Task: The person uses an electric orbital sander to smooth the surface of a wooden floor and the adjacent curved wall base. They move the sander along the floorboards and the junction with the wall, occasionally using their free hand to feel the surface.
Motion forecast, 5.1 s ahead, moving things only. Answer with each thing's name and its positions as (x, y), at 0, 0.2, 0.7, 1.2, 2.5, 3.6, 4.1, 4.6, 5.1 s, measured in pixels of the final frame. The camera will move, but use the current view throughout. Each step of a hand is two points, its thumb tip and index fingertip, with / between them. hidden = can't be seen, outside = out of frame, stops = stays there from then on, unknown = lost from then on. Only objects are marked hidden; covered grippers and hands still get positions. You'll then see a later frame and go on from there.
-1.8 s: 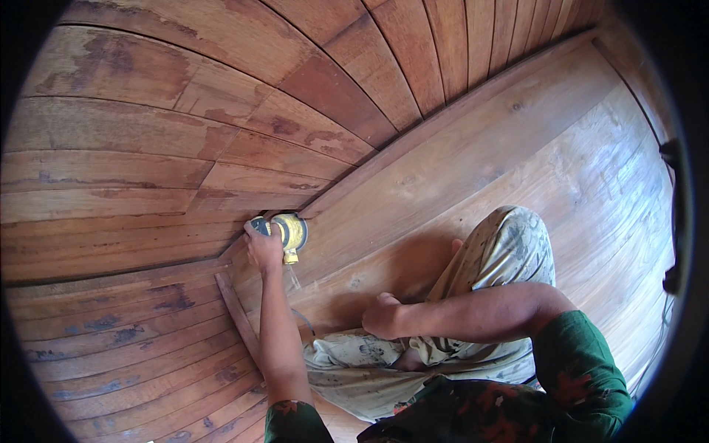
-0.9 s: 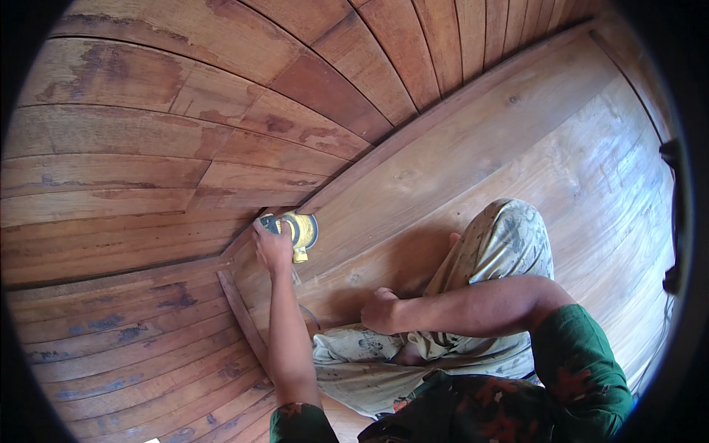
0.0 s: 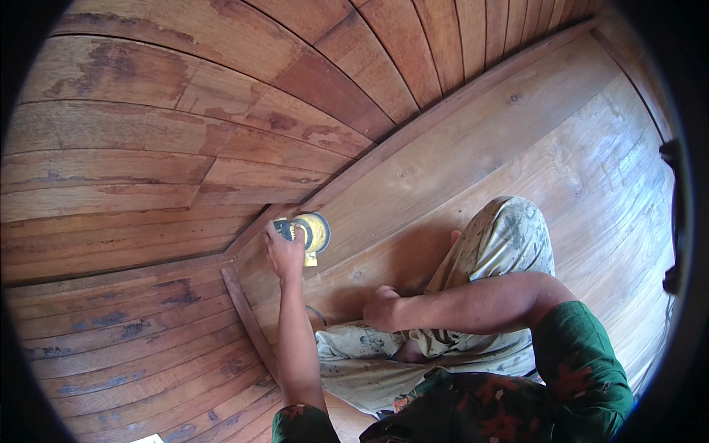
yellow and black orbital sander: (305, 233) (307, 233) (310, 233) (296, 238) (300, 230) (284, 251) (293, 257) (296, 258) (286, 257)
left hand: (297, 227)/(271, 222) (299, 228)/(272, 222) (304, 228)/(276, 220) (291, 233)/(264, 226) (293, 224)/(265, 219) (273, 241)/(251, 247) (282, 246)/(264, 256) (285, 246)/(265, 256) (267, 245)/(252, 259)
right hand: (383, 320)/(382, 317) (384, 322)/(382, 318) (385, 322)/(384, 318) (384, 323)/(385, 319) (385, 324)/(384, 320) (395, 315)/(397, 313) (373, 305)/(378, 293) (346, 300)/(340, 288) (334, 280)/(323, 255)

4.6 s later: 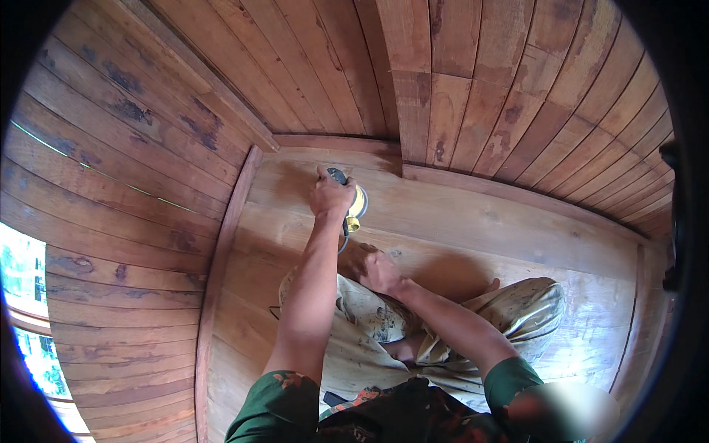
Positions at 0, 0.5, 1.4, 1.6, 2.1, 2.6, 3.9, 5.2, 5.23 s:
yellow and black orbital sander: (348, 197) (335, 189) (307, 185) (322, 186) (355, 195) (331, 182) (346, 207) (282, 167) (283, 167)
left hand: (350, 180)/(320, 171) (332, 165)/(302, 163) (299, 154)/(279, 167) (321, 159)/(298, 164) (353, 174)/(326, 166) (336, 170)/(312, 145) (353, 207)/(335, 173) (285, 159)/(262, 143) (286, 160)/(263, 143)
right hand: (354, 267)/(356, 253) (369, 243)/(379, 215) (378, 223)/(398, 200) (374, 224)/(393, 201) (361, 248)/(379, 218) (346, 321)/(344, 286) (350, 319)/(345, 283) (355, 320)/(351, 285) (355, 320)/(351, 284)

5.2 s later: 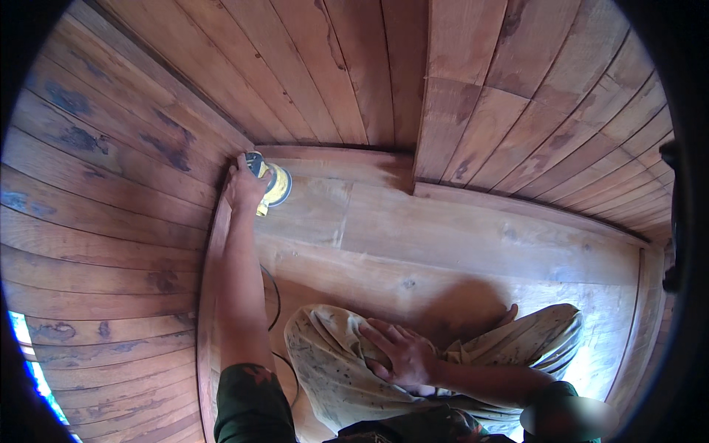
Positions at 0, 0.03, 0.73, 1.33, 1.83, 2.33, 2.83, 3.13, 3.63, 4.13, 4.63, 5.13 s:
yellow and black orbital sander: (268, 182) (269, 182) (334, 188) (275, 178) (260, 185) (302, 180) (353, 189) (310, 173) (263, 181) (316, 186) (378, 185) (303, 175)
left hand: (271, 173)/(243, 154) (272, 174)/(244, 155) (340, 187)/(314, 152) (274, 175)/(251, 149) (259, 180)/(236, 157) (305, 177)/(283, 147) (361, 185)/(339, 153) (315, 168)/(291, 143) (263, 170)/(243, 153) (320, 176)/(299, 155) (385, 181)/(372, 154) (309, 165)/(289, 145)

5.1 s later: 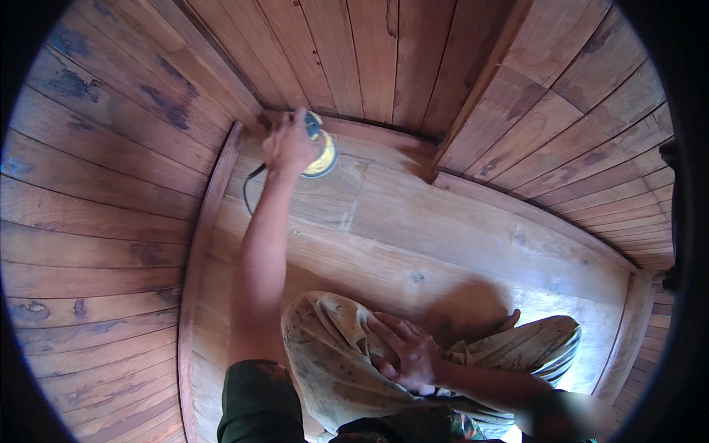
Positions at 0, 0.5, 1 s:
yellow and black orbital sander: (315, 147) (306, 146) (365, 158)
left hand: (322, 138)/(303, 113) (310, 135)/(292, 112) (371, 149)/(359, 121)

